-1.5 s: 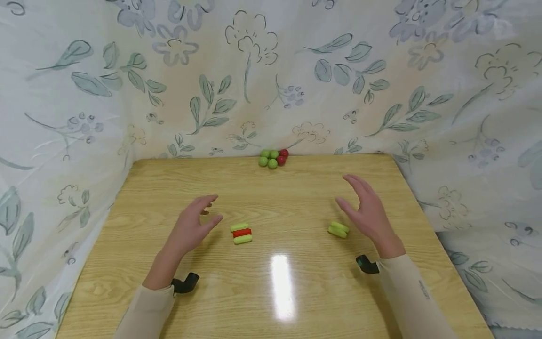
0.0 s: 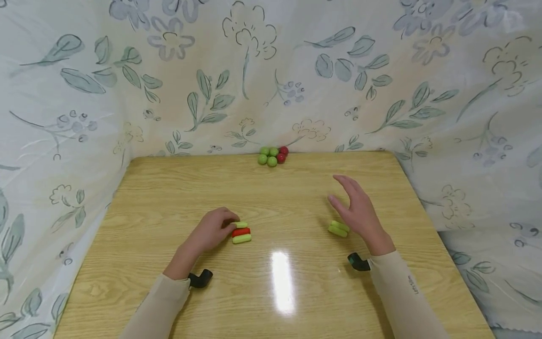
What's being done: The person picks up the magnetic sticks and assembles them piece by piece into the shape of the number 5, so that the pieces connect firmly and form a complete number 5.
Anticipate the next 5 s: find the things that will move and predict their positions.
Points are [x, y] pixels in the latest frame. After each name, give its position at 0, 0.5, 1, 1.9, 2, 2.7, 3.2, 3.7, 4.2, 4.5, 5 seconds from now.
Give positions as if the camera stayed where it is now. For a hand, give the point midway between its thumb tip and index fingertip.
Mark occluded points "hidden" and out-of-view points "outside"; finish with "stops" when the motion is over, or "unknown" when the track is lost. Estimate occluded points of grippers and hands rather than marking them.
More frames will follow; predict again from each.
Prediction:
light green magnetic stick: [240, 225] [242, 219] [254, 205] [262, 203] stops
left hand: [239, 225] [241, 220] [253, 205] [262, 203] stops
right hand: [334, 187] [334, 187] [332, 187] [327, 188] [326, 188] [312, 180] [303, 168] [293, 165] [286, 162] [281, 163] [276, 162]

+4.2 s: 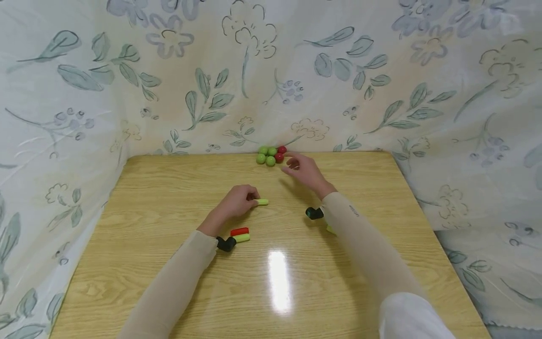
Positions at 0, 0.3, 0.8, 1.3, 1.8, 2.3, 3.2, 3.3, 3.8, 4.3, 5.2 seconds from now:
green magnetic ball: [270, 161] [270, 161] [270, 161] [270, 161] [270, 164] [273, 167] [277, 169] [276, 169] [276, 170] [276, 169] [280, 172]
red magnetic ball: [279, 158] [279, 158] [279, 158] [279, 158] [278, 157] [277, 156] [272, 162] [271, 163] [268, 166] [266, 170] [266, 186]
right hand: [284, 162] [279, 163] [275, 162] [274, 162] [273, 163] [273, 167] [277, 168] [276, 167] [276, 168] [276, 169] [281, 171]

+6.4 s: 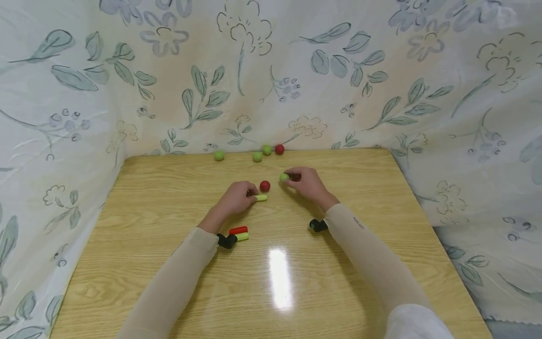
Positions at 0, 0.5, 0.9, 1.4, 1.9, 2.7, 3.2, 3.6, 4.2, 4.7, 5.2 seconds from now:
light green magnetic stick: [260, 198] [261, 199] [263, 198] [268, 199] [270, 198] stops
green magnetic ball: [285, 178] [285, 184] [286, 187] [284, 194] stops
red magnetic ball: [265, 186] [265, 186] [265, 186] [265, 186] [265, 186] [265, 186] [268, 188] [267, 190] [266, 191] [260, 191] [258, 196]
left hand: [258, 198] [259, 199] [262, 199] [267, 199] [268, 199] [269, 198] [267, 191] [269, 185] [266, 190] [261, 190] [258, 194]
right hand: [285, 178] [286, 183] [286, 186] [285, 193] stops

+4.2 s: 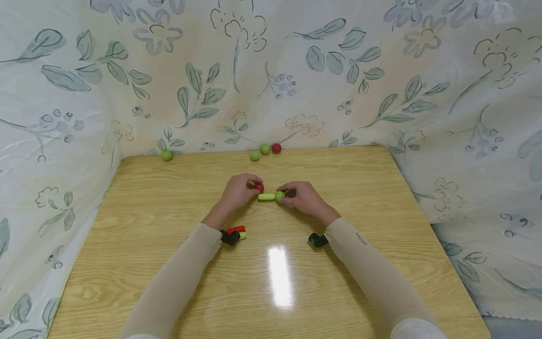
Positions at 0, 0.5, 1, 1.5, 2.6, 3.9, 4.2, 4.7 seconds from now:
right hand: [279, 196] [280, 195] [280, 194] [280, 193] [280, 192] [324, 198] [330, 207] [333, 217]

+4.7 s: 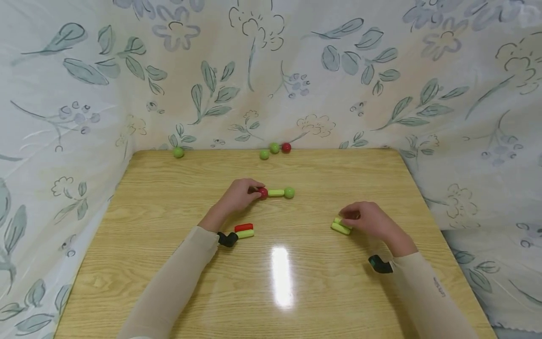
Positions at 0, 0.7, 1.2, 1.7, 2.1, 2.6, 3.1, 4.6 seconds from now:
light green magnetic stick: [342, 222] [342, 221] [341, 218] [342, 218] [342, 216] [332, 209] [315, 206] [274, 208]
right hand: [343, 218] [343, 222] [343, 215] [345, 219] [344, 216] [334, 209] [317, 207] [276, 209]

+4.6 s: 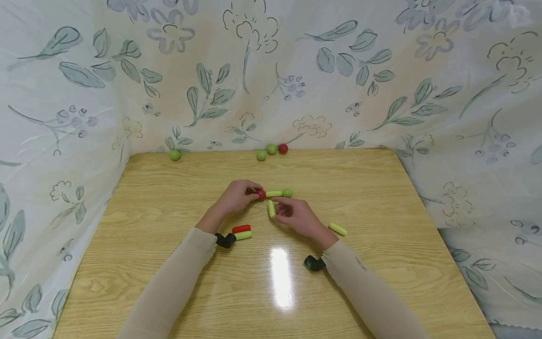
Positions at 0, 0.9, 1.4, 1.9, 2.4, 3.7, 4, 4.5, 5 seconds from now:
right hand: [273, 210] [266, 208] [266, 208] [260, 217] [262, 215] [273, 195] [278, 177] [277, 162] [275, 156]

